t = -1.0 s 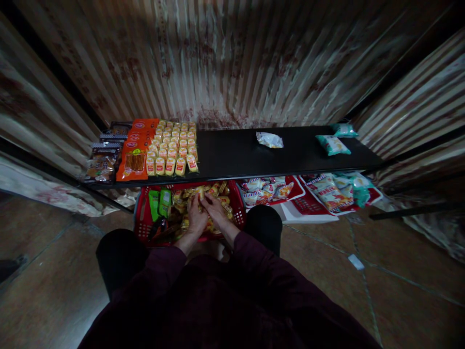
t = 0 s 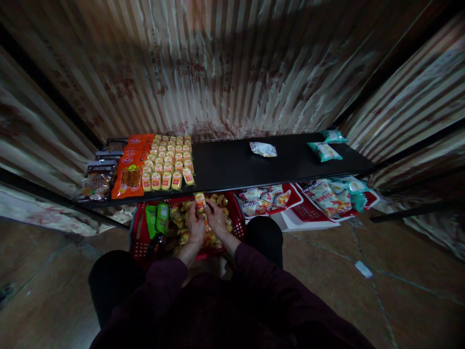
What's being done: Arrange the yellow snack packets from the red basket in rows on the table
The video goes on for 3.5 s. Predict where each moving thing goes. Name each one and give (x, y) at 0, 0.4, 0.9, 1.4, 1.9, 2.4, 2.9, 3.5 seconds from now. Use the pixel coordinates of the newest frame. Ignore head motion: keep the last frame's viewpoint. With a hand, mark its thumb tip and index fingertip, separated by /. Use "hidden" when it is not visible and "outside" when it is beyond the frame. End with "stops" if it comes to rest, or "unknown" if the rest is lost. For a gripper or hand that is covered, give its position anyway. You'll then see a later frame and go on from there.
yellow snack packet with red label: (200, 202) (201, 198) (203, 192) (203, 188) (204, 183) (203, 181) (204, 178) (204, 173)
right hand: (205, 205)/(202, 198) (206, 201)/(202, 195) (208, 196)/(205, 190) (208, 192)/(205, 187) (208, 188)/(206, 183) (207, 186)/(205, 181) (208, 182)/(206, 178) (207, 180)/(206, 175)

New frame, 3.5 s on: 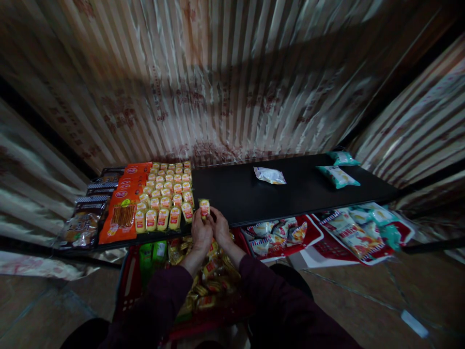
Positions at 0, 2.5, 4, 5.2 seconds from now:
yellow snack packet with red label: (205, 208) (203, 174) (199, 168) (197, 166)
left hand: (205, 219)/(203, 208) (202, 178)/(203, 175) unknown
right hand: (209, 216)/(207, 209) (205, 180)/(203, 175) (202, 173)/(201, 168) (200, 170)/(198, 167)

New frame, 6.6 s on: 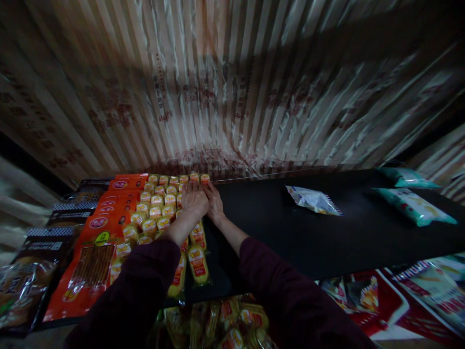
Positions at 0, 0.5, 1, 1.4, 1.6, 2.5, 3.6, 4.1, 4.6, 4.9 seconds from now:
left hand: (202, 194)/(201, 186) (205, 203)/(203, 193) (207, 264)/(208, 239) (193, 290)/(194, 257) (191, 287)/(192, 254) (192, 283)/(192, 251) outside/(223, 344) outside/(220, 343) outside/(218, 337) outside/(216, 335)
right hand: (201, 197)/(200, 186) (209, 198)/(205, 190) (214, 248)/(208, 235) (210, 259)/(204, 241) (205, 261)/(200, 241) (203, 254)/(201, 237) outside/(214, 335) outside/(229, 338) outside/(229, 347) outside/(227, 347)

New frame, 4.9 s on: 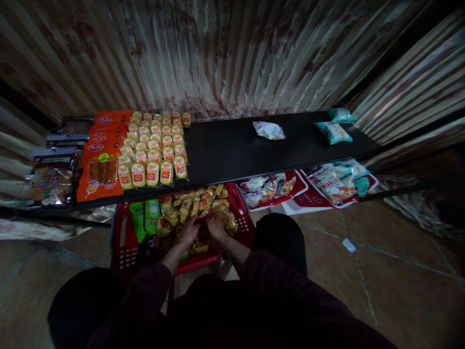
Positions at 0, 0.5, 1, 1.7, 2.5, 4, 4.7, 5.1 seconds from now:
yellow snack packet with red label: hidden (200, 218) (202, 210) (205, 203) (205, 205) (202, 209) (202, 203) (205, 203)
left hand: (198, 226)/(200, 216) (199, 225)/(202, 213) (199, 220)/(198, 208) (203, 215)/(201, 199) (202, 214)/(201, 202) (198, 209)/(197, 207) (203, 210)/(202, 204) (202, 212)/(200, 205)

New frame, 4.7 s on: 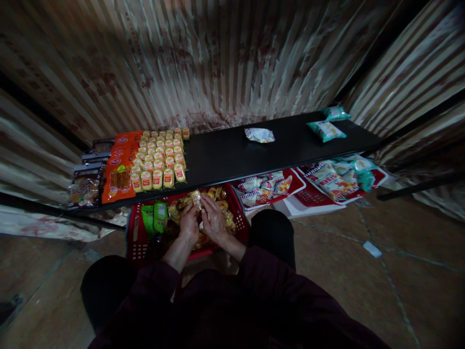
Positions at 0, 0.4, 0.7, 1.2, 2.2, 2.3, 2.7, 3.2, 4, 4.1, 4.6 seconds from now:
yellow snack packet with red label: (196, 200) (200, 201) (201, 199) (201, 202) (200, 191) (200, 190) (198, 185) (198, 177) (197, 168) (197, 167) (197, 163)
left hand: (198, 206)/(197, 202) (197, 208)/(196, 203) (199, 208)/(200, 203) (200, 211)/(198, 205) (200, 202)/(198, 193) (200, 201)/(198, 192) (199, 195)/(197, 186) (197, 188)/(197, 179) (197, 177)/(197, 169) (198, 175)/(198, 169) (198, 171)/(199, 166)
right hand: (204, 211)/(198, 197) (202, 211)/(199, 200) (205, 206)/(205, 198) (206, 205)/(204, 199) (205, 198)/(203, 191) (205, 197)/(203, 189) (204, 192)/(202, 184) (203, 184)/(200, 177) (201, 173)/(200, 168) (201, 172)/(200, 167) (201, 168)/(200, 163)

